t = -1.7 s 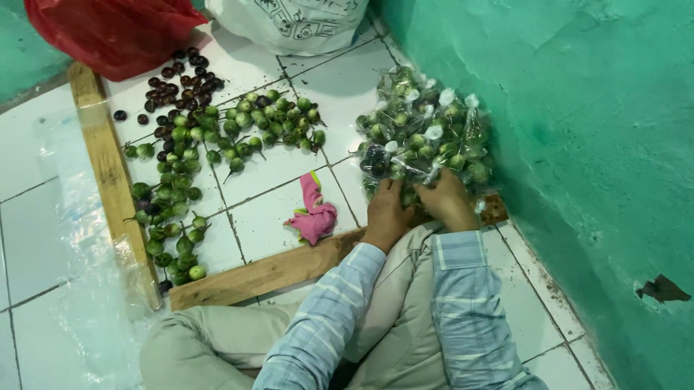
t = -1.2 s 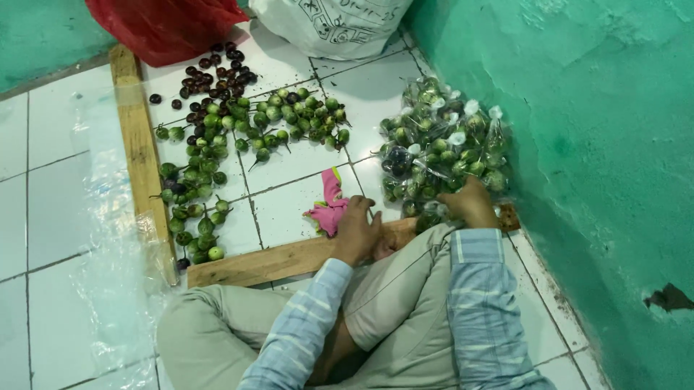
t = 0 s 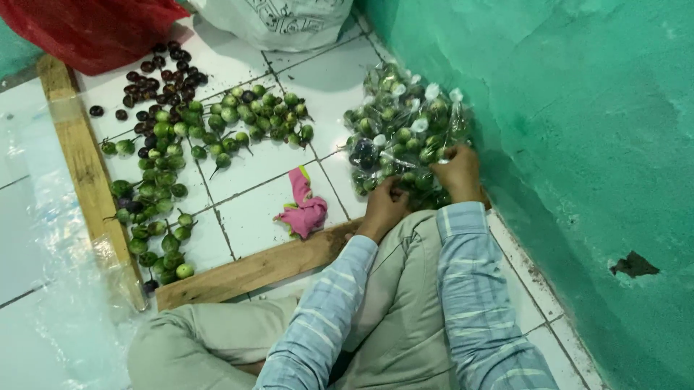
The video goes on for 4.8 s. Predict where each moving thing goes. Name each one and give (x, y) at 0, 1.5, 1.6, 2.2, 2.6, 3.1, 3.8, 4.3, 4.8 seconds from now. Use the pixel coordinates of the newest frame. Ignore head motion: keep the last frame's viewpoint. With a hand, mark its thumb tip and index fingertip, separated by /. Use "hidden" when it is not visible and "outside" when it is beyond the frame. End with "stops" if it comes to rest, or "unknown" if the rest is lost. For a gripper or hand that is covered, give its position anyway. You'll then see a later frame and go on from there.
pink cloth with yellow trim: (304, 209) (303, 212) (295, 215) (285, 240) (279, 240) (287, 243) (256, 225) (259, 221) (260, 228)
left hand: (407, 196)/(401, 179) (302, 216)/(297, 215) (291, 215)/(286, 219) (238, 210)/(233, 209) (228, 173)/(220, 164) (226, 169)/(218, 155) (252, 252)/(226, 213) (260, 237)/(252, 216) (259, 235)/(260, 232)
right hand: (431, 167)/(444, 158) (296, 246)/(298, 219) (292, 245)/(289, 226) (265, 267)/(274, 220) (254, 245)/(261, 206) (281, 254)/(289, 230) (249, 238)/(239, 221) (240, 223)/(244, 207) (244, 222)/(247, 221)

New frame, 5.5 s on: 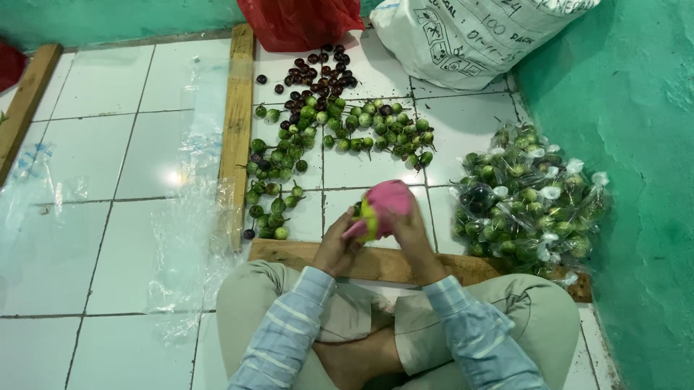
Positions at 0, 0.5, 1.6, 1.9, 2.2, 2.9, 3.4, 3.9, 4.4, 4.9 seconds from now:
pink cloth with yellow trim: (383, 207) (372, 225) (369, 228) (395, 211) (362, 225) (372, 215) (395, 206) (369, 212) (361, 223) (385, 203)
small round green eggplant: (359, 209) hidden hidden (365, 220) (364, 221) (364, 224) (363, 227) hidden hidden hidden
left hand: (353, 211)/(364, 214) (365, 210)/(374, 221) (364, 230)/(366, 236) (358, 215)/(367, 227) (359, 229)/(362, 236) (372, 241)/(372, 229) (368, 229)/(366, 218) (365, 225)/(366, 216) (360, 223)/(357, 226) (365, 223)/(359, 214)
right hand: (381, 202)/(382, 192) (374, 231)/(368, 218) (363, 234)/(372, 224) (403, 201)/(400, 201) (357, 240)/(363, 217) (362, 220)/(371, 212) (389, 211)/(395, 206) (370, 216)/(377, 205) (363, 235)/(364, 210) (384, 201)/(384, 205)

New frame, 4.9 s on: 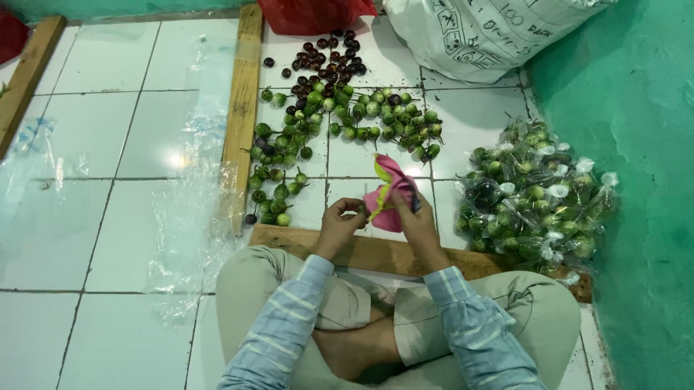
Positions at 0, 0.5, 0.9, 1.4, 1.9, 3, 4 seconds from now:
pink cloth with yellow trim: (390, 194) (395, 196) (400, 194) (396, 197) (380, 204) (367, 205) (365, 199)
small round green eggplant: (278, 206) (278, 206) (278, 206) (278, 206) (278, 206) (305, 194) hidden
left hand: (368, 213)/(363, 204) (381, 228)/(373, 215) (358, 227)/(353, 221) (352, 229)/(352, 223) (324, 205)/(313, 200) (299, 186)/(298, 185) (357, 206)/(355, 208)
right hand: (390, 192)/(389, 196) (386, 199)/(392, 206) (395, 198)/(403, 203) (389, 202)/(396, 204) (369, 204)/(378, 208) (357, 205)/(361, 205) (355, 214)/(368, 182)

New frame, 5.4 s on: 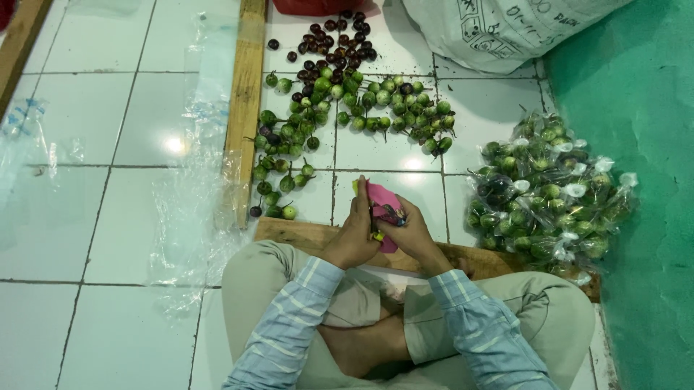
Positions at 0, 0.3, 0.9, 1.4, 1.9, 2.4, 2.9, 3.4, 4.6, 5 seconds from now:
pink cloth with yellow trim: (384, 210) (392, 206) (377, 205) (392, 204) (385, 214) (371, 209) (374, 206) (401, 208) (425, 197) (421, 191)
small round green eggplant: hidden (379, 222) (376, 213) (374, 206) (375, 215) (377, 212) (378, 209) (380, 206) (387, 210) hidden
left hand: (372, 241)/(363, 175) (383, 238)/(369, 176) (373, 209)/(373, 193) (369, 199)/(371, 199) (374, 206)/(375, 206) (372, 207)/(373, 212) (369, 198)/(369, 195) (368, 197)/(371, 194) (383, 221)/(385, 207) (349, 178)/(347, 176)
right hand: (376, 226)/(374, 203) (384, 213)/(381, 205) (380, 208)/(382, 182) (396, 203)/(402, 177) (385, 211)/(384, 205) (374, 212)/(374, 206) (370, 213)/(378, 182) (412, 195)/(402, 203) (430, 181)/(427, 189) (441, 170)/(432, 182)

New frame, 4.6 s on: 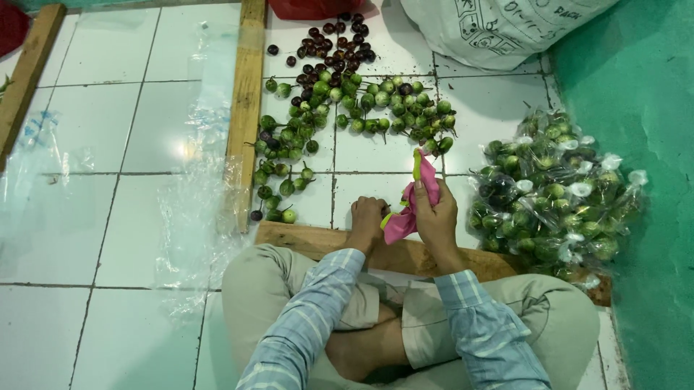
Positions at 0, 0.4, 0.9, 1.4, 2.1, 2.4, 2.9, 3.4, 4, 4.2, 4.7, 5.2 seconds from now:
pink cloth with yellow trim: (415, 198) (413, 193) (416, 182) (388, 187) (390, 209) (382, 200) (397, 203) (375, 215) (385, 207) (394, 208) (380, 208) (376, 211)
small round pale green eggplant: (307, 173) (307, 173) hidden hidden (377, 202) (380, 202) (385, 202) hidden hidden hidden hidden hidden
left hand: (381, 223)/(384, 208) (344, 180)/(342, 178) (312, 172)/(306, 169) (382, 183)/(382, 180) (370, 202)/(372, 195) (374, 201)/(371, 194) (376, 201)/(377, 193) (367, 203)/(366, 203) (378, 210)/(370, 191) (384, 218)/(377, 192) (368, 201)/(372, 196) (370, 214)/(371, 208)
right hand: (420, 183)/(418, 190) (432, 171)/(423, 184) (439, 160)/(420, 173) (399, 186)/(404, 161) (400, 186)/(393, 200) (388, 192)/(391, 177) (401, 181)/(394, 202) (373, 204)/(370, 197) (371, 206)/(379, 187) (382, 207)/(388, 192) (373, 211)/(385, 180) (379, 209)/(380, 201)

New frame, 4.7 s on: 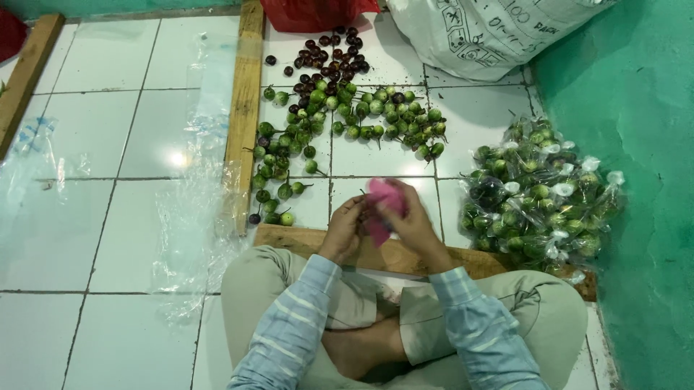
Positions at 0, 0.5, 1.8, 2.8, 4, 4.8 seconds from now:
pink cloth with yellow trim: (383, 207) (377, 211) (370, 204) (408, 190) (378, 263) (373, 251)
left hand: (369, 203)/(372, 198) (370, 216)/(371, 210) (381, 218)/(377, 211) (379, 206)/(369, 199) (343, 203)/(338, 195) (188, 242)/(152, 240)
right hand: (376, 209)/(387, 181) (381, 209)/(381, 202) (368, 210)/(370, 196) (400, 188)/(407, 183) (354, 244)/(353, 226) (221, 249)/(226, 240)

